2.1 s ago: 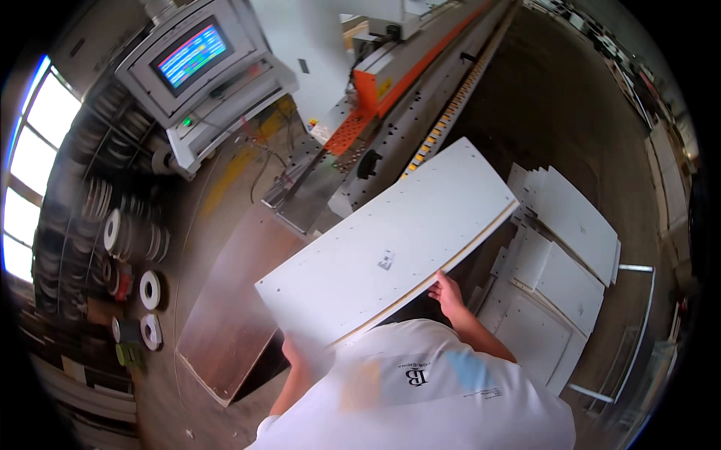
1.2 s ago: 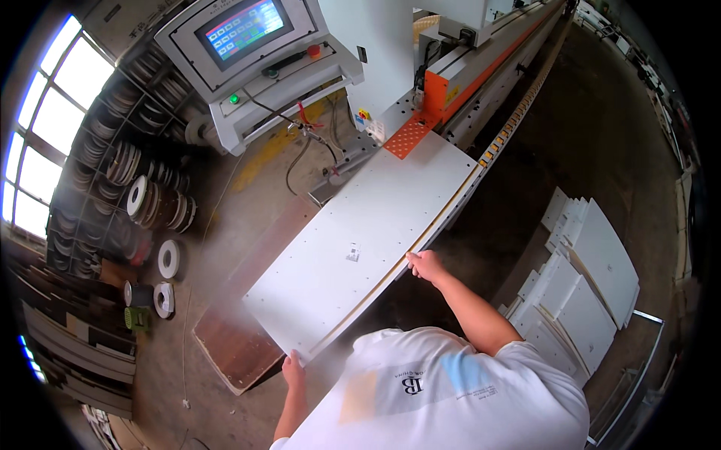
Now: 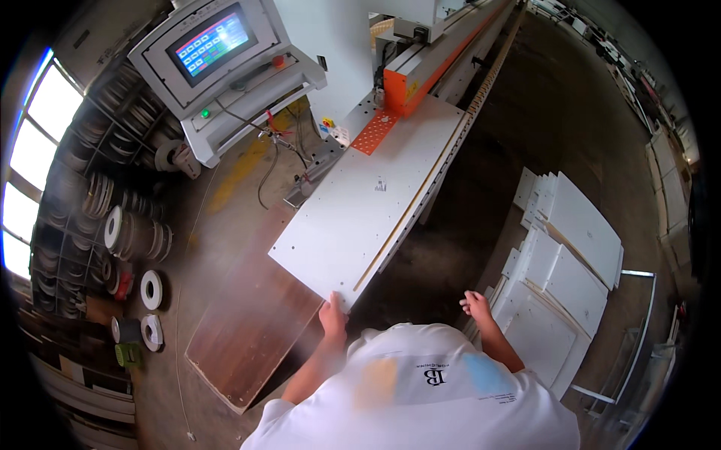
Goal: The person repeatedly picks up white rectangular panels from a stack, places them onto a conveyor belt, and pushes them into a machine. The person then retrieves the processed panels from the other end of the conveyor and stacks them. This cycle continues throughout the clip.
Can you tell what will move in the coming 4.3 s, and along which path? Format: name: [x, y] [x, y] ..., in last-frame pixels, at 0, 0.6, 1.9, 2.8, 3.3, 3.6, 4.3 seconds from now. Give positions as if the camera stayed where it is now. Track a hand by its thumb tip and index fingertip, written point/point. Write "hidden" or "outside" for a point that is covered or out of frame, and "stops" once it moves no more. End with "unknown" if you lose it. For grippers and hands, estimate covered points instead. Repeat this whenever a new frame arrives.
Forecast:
large white grooved panel: [375, 197] [481, 74] [481, 74] [481, 74] [481, 74] [481, 74] hidden
squarish white panel with drilled holes: [539, 337] [539, 337] [559, 339] [580, 311] [535, 271] [485, 238] [408, 200]
left hand: [333, 292]/[343, 304] [370, 274]/[371, 282] [429, 300]/[423, 301] [502, 317]/[503, 317] [455, 278]/[461, 278] [392, 260]/[409, 258] [345, 254]/[348, 255]
right hand: [467, 291]/[463, 295] [472, 354]/[472, 357] [489, 369]/[472, 382] [504, 335]/[492, 338] [525, 339]/[508, 344] [518, 294]/[504, 301] [443, 261]/[442, 267]

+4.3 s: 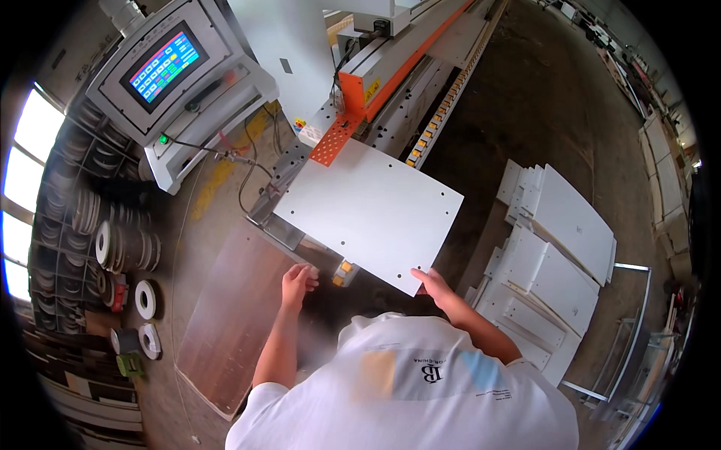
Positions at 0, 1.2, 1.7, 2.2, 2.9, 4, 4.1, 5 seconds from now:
squarish white panel with drilled holes: [370, 211] [378, 160] [478, 60] stops
narrow white strip panel: [534, 322] [534, 322] [534, 322] [534, 322] [529, 331] [397, 219] [366, 211] [313, 181]
left hand: [310, 268]/[314, 268] [309, 273]/[311, 278] [318, 268]/[320, 271] [409, 296]/[409, 295] [412, 306]/[412, 304] [353, 275]/[343, 257] [331, 268]/[320, 252] [297, 225]/[290, 214]
right hand: [414, 270]/[414, 274] [435, 230]/[427, 232] [463, 233]/[452, 237] [500, 319]/[497, 330] [522, 315]/[518, 333] [436, 299]/[446, 282] [435, 302]/[444, 287] [441, 335]/[450, 329]

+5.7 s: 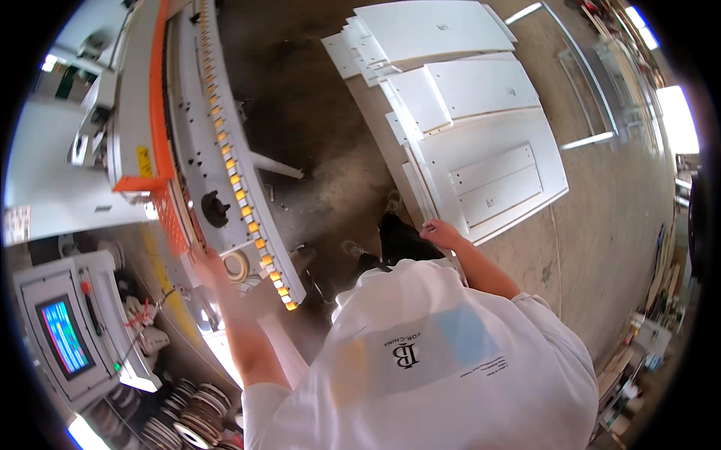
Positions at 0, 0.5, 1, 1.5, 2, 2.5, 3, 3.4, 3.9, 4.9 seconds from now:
narrow white strip panel: [492, 169] [491, 169] [478, 172] [459, 182] [457, 165] [410, 129] [227, 238] [202, 279] [198, 268] [180, 123]
left hand: [209, 246]/[194, 243] [268, 241]/[238, 228] [267, 242]/[237, 232] [268, 242]/[240, 232] [302, 225]/[280, 208] [381, 231]/[354, 202] [271, 291]/[247, 290] [237, 301]/[222, 301] [225, 290]/[214, 288] [258, 228]/[240, 228]
right hand: [422, 235]/[425, 227] [446, 203]/[457, 199] [432, 205]/[441, 200] [436, 181]/[457, 207] [442, 180]/[448, 177] [387, 216]/[373, 176] [395, 223]/[393, 204] [385, 221]/[385, 203] [407, 232]/[410, 217] [445, 237]/[455, 237]

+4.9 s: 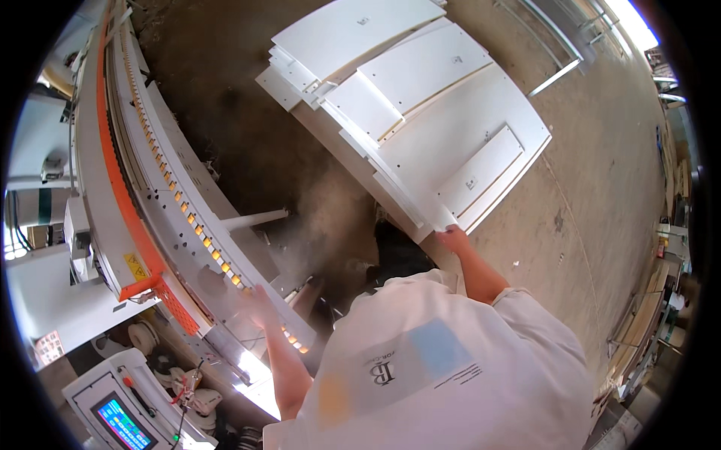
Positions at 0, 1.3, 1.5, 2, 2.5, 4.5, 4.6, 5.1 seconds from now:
slim white grooved panel with label: [480, 171] [475, 176] [460, 192] [440, 199] [393, 172] [249, 370] [243, 366] [235, 358]
left hand: [255, 288]/[239, 291] [253, 294]/[234, 302] [253, 290]/[234, 299] [258, 290]/[238, 294] [348, 251]/[330, 249] [297, 391]/[302, 382] [296, 390]/[304, 388] [267, 346]/[253, 347]
right hand: [436, 234]/[448, 229] [455, 222]/[455, 230] [430, 237]/[432, 242] [435, 209]/[432, 213] [397, 183]/[397, 175] [373, 240]/[381, 233] [372, 233]/[380, 227] [375, 232]/[384, 231]

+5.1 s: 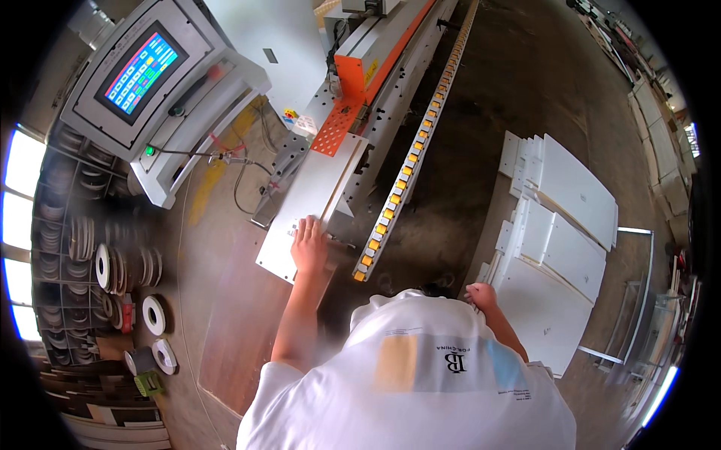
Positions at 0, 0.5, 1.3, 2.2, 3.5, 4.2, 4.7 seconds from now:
slim white grooved panel with label: [312, 206] [334, 160] [439, 17] [439, 17] [439, 17] [439, 17] hidden
medium white grooved panel with label: [575, 255] [575, 255] [575, 255] [581, 252] [603, 259] [520, 235] [403, 230]
left hand: [324, 234]/[317, 220] [342, 185]/[339, 171] [391, 211]/[397, 196] [411, 234]/[414, 224] [522, 275]/[521, 274] [421, 270]/[427, 261] [361, 333]/[330, 310]
right hand: [467, 286]/[467, 293] [470, 310]/[465, 319] [452, 342]/[454, 339] [529, 273]/[522, 278] [508, 294]/[508, 287] [514, 266]/[504, 258] [421, 230]/[415, 232]

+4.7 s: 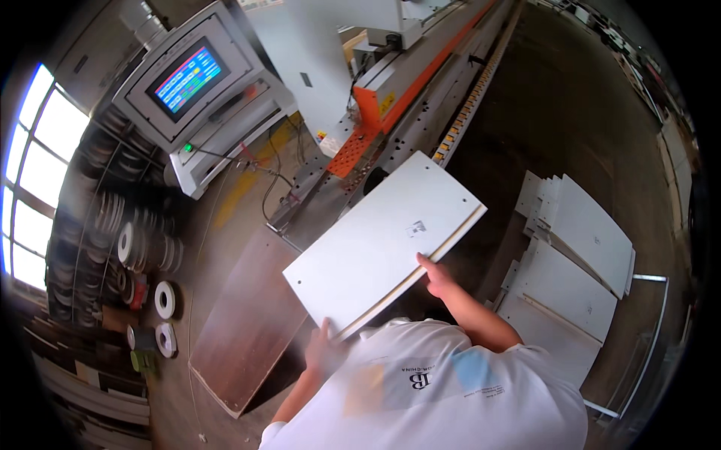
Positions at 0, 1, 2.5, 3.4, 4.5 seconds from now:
medium white grooved panel with label: [383, 244] [345, 210] [544, 144] stops
long white grooved panel with label: [567, 290] [567, 290] [550, 302] [536, 299] [463, 285]
left hand: [347, 344]/[322, 317] [344, 305]/[323, 289] [411, 311]/[408, 306] [502, 290]/[497, 292] [400, 261]/[397, 272]
right hand: [419, 256]/[415, 258] [399, 227]/[392, 227] [516, 305]/[505, 307] [508, 316]/[498, 308] [500, 332]/[492, 331]

